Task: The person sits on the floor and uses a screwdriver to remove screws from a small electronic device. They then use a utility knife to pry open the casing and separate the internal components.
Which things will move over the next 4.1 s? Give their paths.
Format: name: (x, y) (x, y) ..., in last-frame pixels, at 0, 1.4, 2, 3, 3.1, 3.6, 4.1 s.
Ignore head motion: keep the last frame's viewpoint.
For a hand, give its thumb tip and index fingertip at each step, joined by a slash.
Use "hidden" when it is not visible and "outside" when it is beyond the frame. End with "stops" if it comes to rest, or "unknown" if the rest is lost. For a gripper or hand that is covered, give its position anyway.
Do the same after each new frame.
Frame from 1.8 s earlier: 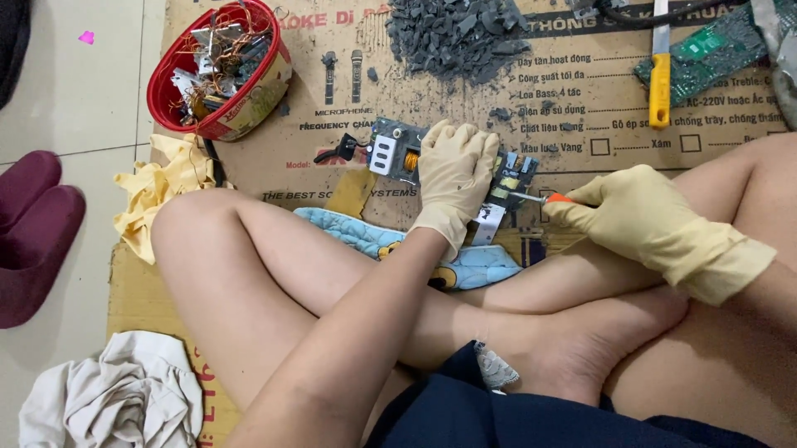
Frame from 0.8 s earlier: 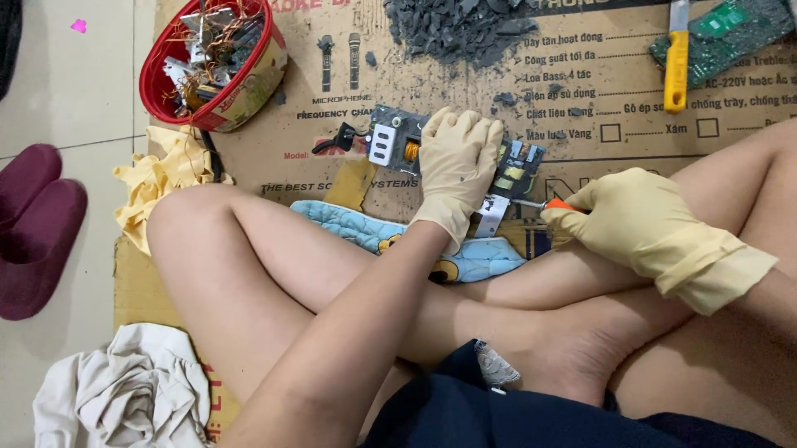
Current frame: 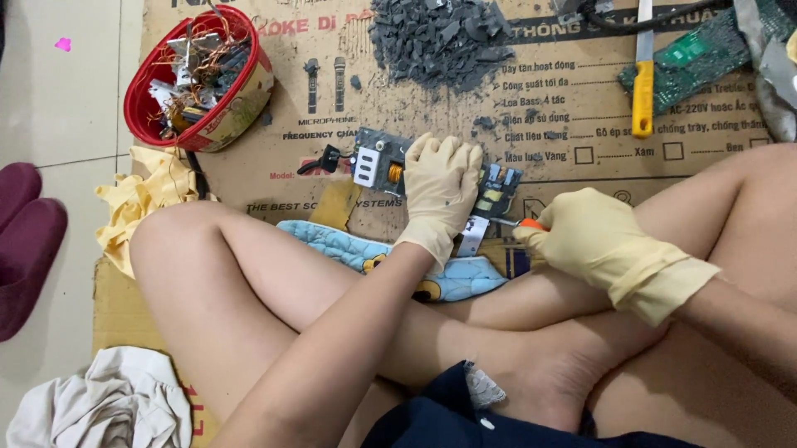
orange and blue screwdriver: (538, 228) (533, 227) (543, 235) (526, 201) (527, 202) (525, 203) (567, 146)
grey power supply circuit board: (436, 177) (436, 167) stops
left hand: (484, 149)/(473, 157) (481, 134)/(473, 149) (478, 130)/(467, 149) (469, 129)/(456, 148) (469, 128)/(455, 148) (471, 128)/(456, 150) (470, 129)/(462, 134)
right hand: (524, 235)/(536, 233) (516, 238)/(535, 233) (523, 200)/(522, 236) (509, 200)/(521, 201) (510, 211)/(529, 190) (518, 198)/(529, 205) (565, 127)/(555, 148)

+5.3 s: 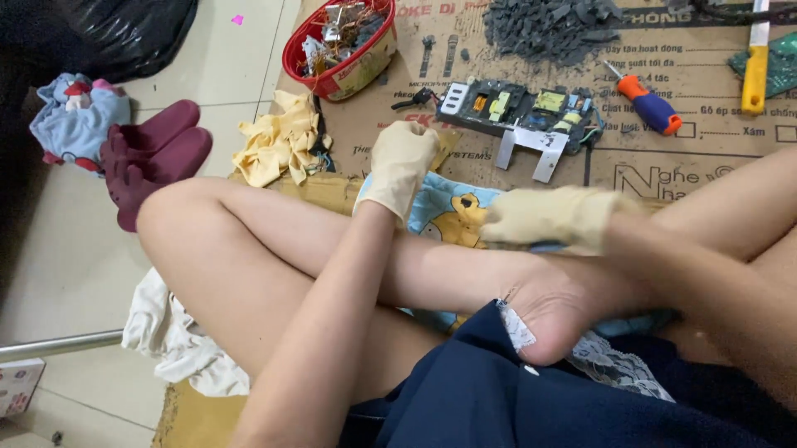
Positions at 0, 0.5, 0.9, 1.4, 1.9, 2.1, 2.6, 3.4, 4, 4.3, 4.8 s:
grey power supply circuit board: (519, 112) (519, 112) (519, 112) (519, 112) (519, 112) (519, 112) (519, 112) (519, 112) (531, 106) (535, 104) (543, 104)
silver metal heat sink bracket: (533, 143) (533, 143) (533, 143) (533, 143) (533, 143) (533, 143) (533, 143) (533, 143) (542, 140) (548, 128) (572, 109)
left hand: (428, 137)/(433, 141) (390, 121)/(396, 117) (415, 81)/(422, 88) (407, 98)/(412, 100) (419, 104)/(425, 110) (451, 95)/(456, 102) (548, 114)/(541, 121) (566, 151)/(534, 153) (496, 129)/(493, 55) (515, 140)/(532, 63) (526, 136)/(526, 85)
right hand: (470, 237)/(506, 245) (473, 195)/(466, 203) (436, 185)/(419, 186) (436, 210)/(429, 201) (478, 156)/(464, 121) (551, 114)/(535, 87) (714, 90)/(678, 84) (661, 126)/(638, 122) (564, 135)/(580, 151) (577, 113)/(550, 144) (590, 122)/(608, 88)

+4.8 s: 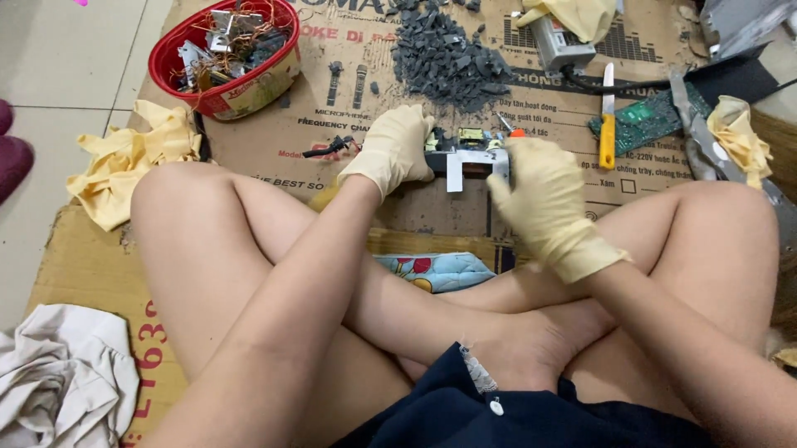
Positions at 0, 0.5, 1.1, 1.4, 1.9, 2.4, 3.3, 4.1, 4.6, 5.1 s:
grey power supply circuit board: (442, 147) (433, 146) (436, 157) (432, 162) (470, 173) stops
silver metal heat sink bracket: (477, 159) (456, 173) (499, 68) (502, 111) (509, 144) (493, 144) (476, 160) (457, 150) (478, 206) (462, 176)
left hand: (429, 177)/(427, 129) (433, 186)/(424, 132) (430, 197)/(427, 134) (432, 204)/(431, 113) (502, 171)/(498, 173) (487, 157)/(490, 142) (466, 158)/(465, 160) (479, 170)/(468, 154) (491, 184)/(480, 198) (454, 170)/(454, 179)
right hand: (489, 171)/(502, 141) (462, 190)/(443, 145) (503, 48)/(501, 84) (506, 95)/(504, 132) (510, 159)/(518, 178) (537, 159)/(533, 133) (524, 154)/(505, 165) (531, 157)/(517, 162) (516, 167)/(512, 170) (587, 145)/(588, 149)

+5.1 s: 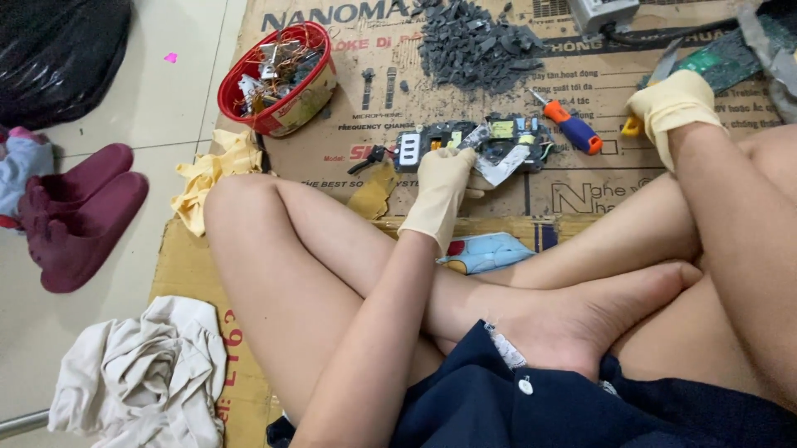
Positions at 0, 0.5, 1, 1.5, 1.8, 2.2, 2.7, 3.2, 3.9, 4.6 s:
silver metal heat sink bracket: (491, 159) (479, 152) (477, 144) (480, 148) (478, 155) (476, 160) (478, 159) (472, 166) (477, 154) (486, 153)
yellow-handled knife: (651, 87) (536, 112) (529, 132) (521, 142) (518, 153) (508, 158) (501, 168) (499, 160) (512, 149) (516, 161)
left hand: (471, 153)/(472, 161) (474, 160)/(472, 161) (460, 148)/(462, 149) (459, 147)/(458, 148) (455, 157)/(454, 154) (451, 162)/(453, 160) (451, 161)/(452, 165) (472, 177)/(464, 182) (465, 161)/(467, 164) (475, 161)/(478, 167)
right hand: (623, 108)/(626, 112) (553, 139)/(554, 115) (551, 152)/(542, 122) (542, 166)/(534, 135) (540, 172)/(530, 142) (525, 172)/(520, 151) (519, 182)/(515, 163) (513, 180)/(509, 154) (522, 172)/(519, 142) (514, 178)/(514, 157)

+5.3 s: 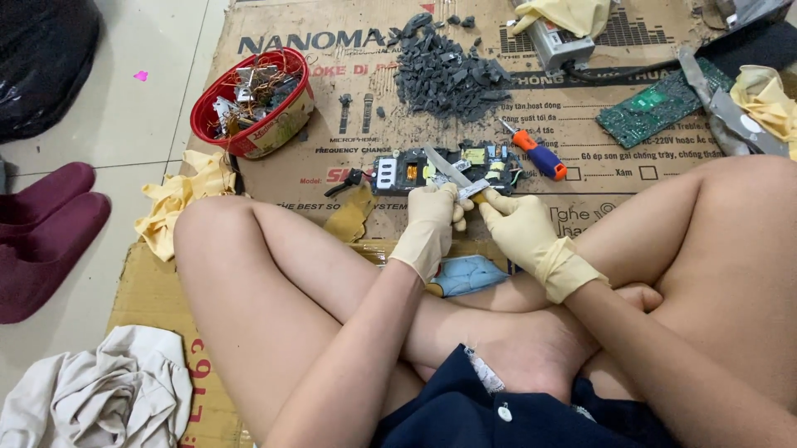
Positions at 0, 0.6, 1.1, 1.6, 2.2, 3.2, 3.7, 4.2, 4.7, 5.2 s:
silver metal heat sink bracket: (461, 182) (462, 184) (462, 187) (468, 194) (466, 189) (465, 187) (459, 185) (455, 185) (482, 176) (461, 151)
yellow-handled knife: (476, 194) (481, 190) (479, 193) (487, 186) (494, 172) (485, 184) (484, 185) (482, 188) (504, 165) (527, 150)
left hand: (452, 194)/(457, 195) (452, 186)/(458, 195) (444, 188)/(453, 195) (456, 186)/(460, 213) (451, 181)/(458, 192) (448, 179)/(456, 188) (438, 175)/(448, 185) (440, 185)/(440, 187) (477, 172)/(489, 191) (450, 162)/(463, 169)
right hand: (480, 211)/(482, 195) (488, 207)/(488, 188) (485, 211)/(482, 191) (495, 204)/(494, 183) (502, 196)/(501, 167) (493, 205)/(491, 177) (495, 206)/(491, 180) (490, 209)/(484, 183) (507, 192)/(508, 160) (534, 164)/(530, 150)

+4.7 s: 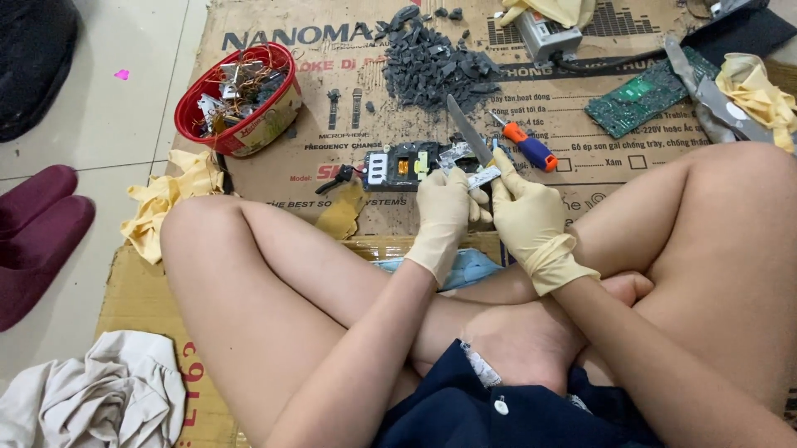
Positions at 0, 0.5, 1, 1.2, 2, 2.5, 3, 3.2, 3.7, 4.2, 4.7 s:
silver metal heat sink bracket: (470, 172) (448, 147) (486, 181) (479, 180) (480, 186) (482, 182) (477, 178) (482, 182) (491, 187) (490, 200) (474, 202)
yellow-handled knife: (491, 159) (514, 144) (531, 147) (510, 160) (517, 145) (515, 140) (519, 159) (520, 167) (524, 163) (514, 163) (492, 174)
left hand: (465, 167)/(477, 186) (438, 158)/(451, 165) (490, 173)/(477, 195) (469, 157)/(457, 176) (449, 137)/(465, 184) (441, 143)/(469, 177) (435, 153)/(458, 191) (448, 146)/(453, 177) (473, 149)/(453, 192) (483, 169)/(477, 190) (482, 163)/(472, 207)
right hand: (495, 186)/(495, 154) (520, 158)/(517, 144) (510, 146)/(512, 165) (492, 154)/(493, 179) (482, 179)/(498, 186) (495, 163)/(497, 177) (493, 161)/(503, 184) (494, 170)/(499, 194) (493, 167)/(496, 194) (486, 180)/(498, 197) (467, 198)/(483, 221)

